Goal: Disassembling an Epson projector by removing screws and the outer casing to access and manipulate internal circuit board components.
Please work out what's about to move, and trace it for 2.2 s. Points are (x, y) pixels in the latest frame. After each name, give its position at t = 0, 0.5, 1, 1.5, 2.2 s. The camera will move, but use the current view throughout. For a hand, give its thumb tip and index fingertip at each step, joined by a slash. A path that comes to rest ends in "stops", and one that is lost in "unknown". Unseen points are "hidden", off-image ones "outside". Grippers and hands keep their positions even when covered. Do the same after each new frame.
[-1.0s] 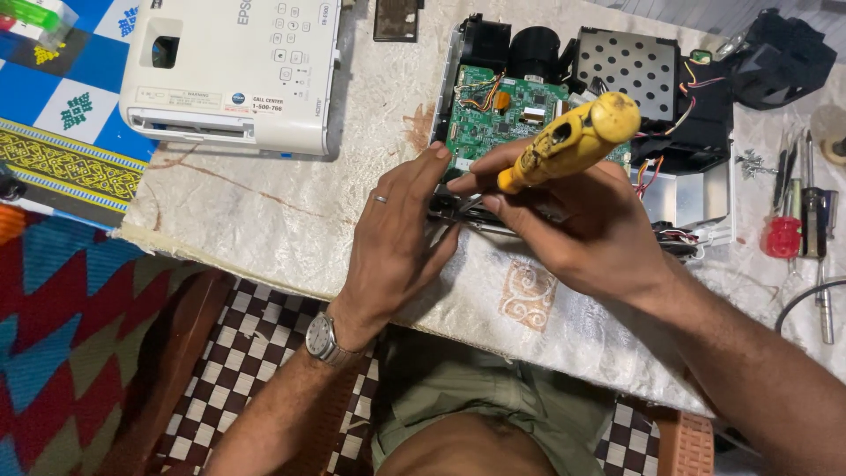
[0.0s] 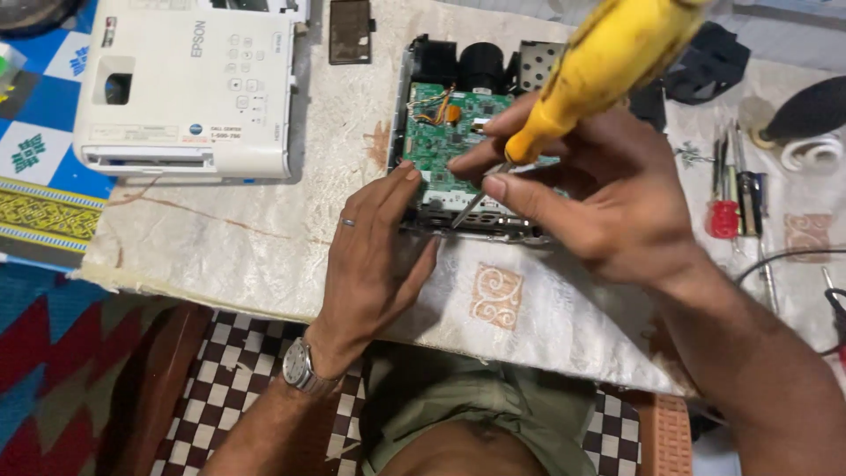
yellow-handled screwdriver: (595, 73) (712, 93) (786, 124) (753, 157) (737, 164)
left hand: (436, 236)/(416, 178) (587, 231)/(574, 218) (620, 232)/(620, 221) (611, 221)/(606, 217) (582, 220)/(607, 220)
right hand: (486, 187)/(487, 132) (618, 169)/(635, 100) (698, 176)/(752, 69) (708, 204)/(708, 123) (680, 206)/(693, 132)

